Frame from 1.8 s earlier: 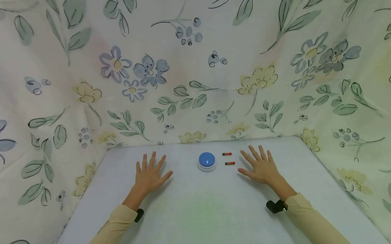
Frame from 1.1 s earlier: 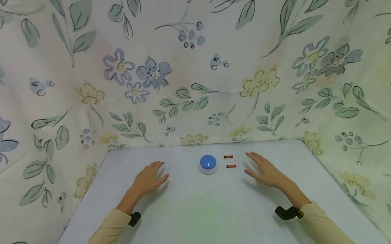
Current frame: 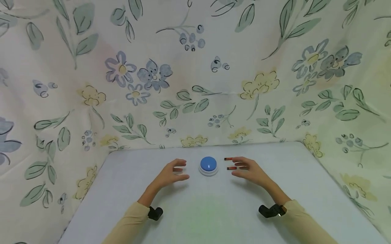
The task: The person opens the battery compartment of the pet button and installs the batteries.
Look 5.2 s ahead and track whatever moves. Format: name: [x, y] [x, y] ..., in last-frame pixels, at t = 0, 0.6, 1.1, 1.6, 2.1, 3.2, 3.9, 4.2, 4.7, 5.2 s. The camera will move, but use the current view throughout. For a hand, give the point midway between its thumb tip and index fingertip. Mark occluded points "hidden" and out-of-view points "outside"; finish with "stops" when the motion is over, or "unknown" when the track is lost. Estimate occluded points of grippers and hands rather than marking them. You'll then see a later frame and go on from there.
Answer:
left hand: [187, 169] [194, 167] [201, 164] [205, 165] [205, 166] [206, 171] stops
right hand: [232, 167] [221, 165] [214, 164] [211, 166] [211, 166] [213, 172] stops

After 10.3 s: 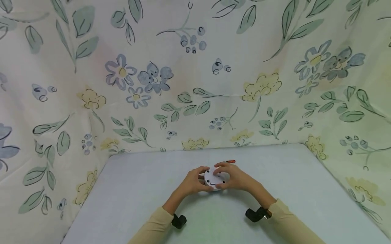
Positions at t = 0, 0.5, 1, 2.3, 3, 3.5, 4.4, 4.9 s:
white battery cover: [215, 178] [215, 176] [217, 175] [235, 176] [240, 185] [240, 190] stops
right hand: [214, 183] [218, 182] [220, 178] [239, 179] [244, 187] [244, 179] [237, 160] [231, 164]

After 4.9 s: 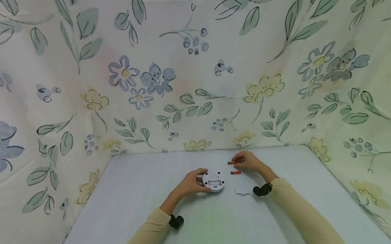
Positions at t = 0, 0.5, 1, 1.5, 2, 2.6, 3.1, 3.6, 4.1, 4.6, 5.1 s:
orange and black battery: [232, 163] [235, 163] [236, 166] [234, 168] [229, 172] [220, 178] [220, 181] [213, 182] stops
right hand: [233, 165] [236, 166] [237, 168] [236, 171] [231, 174] [223, 180] [222, 180] [217, 183] [218, 174] [216, 178] [216, 178]

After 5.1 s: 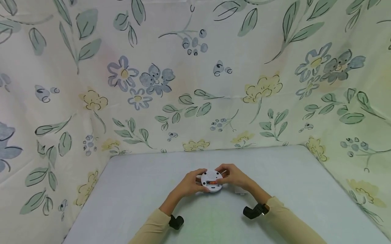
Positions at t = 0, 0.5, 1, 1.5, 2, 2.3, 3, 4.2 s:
right hand: [215, 178] [224, 173] [235, 170] [237, 172] [235, 171] [236, 174] [238, 174] [234, 169]

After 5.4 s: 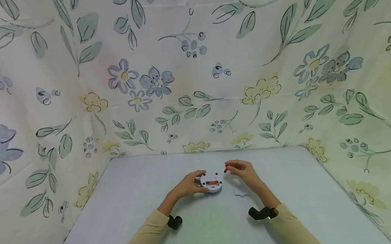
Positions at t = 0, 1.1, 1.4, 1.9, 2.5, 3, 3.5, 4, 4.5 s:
orange and black battery: [227, 168] [221, 175] [218, 176] [213, 178] [209, 181] [208, 181] [209, 184] stops
right hand: [228, 167] [222, 172] [218, 173] [212, 176] [206, 182] [205, 184] [208, 183] [209, 188] [208, 191]

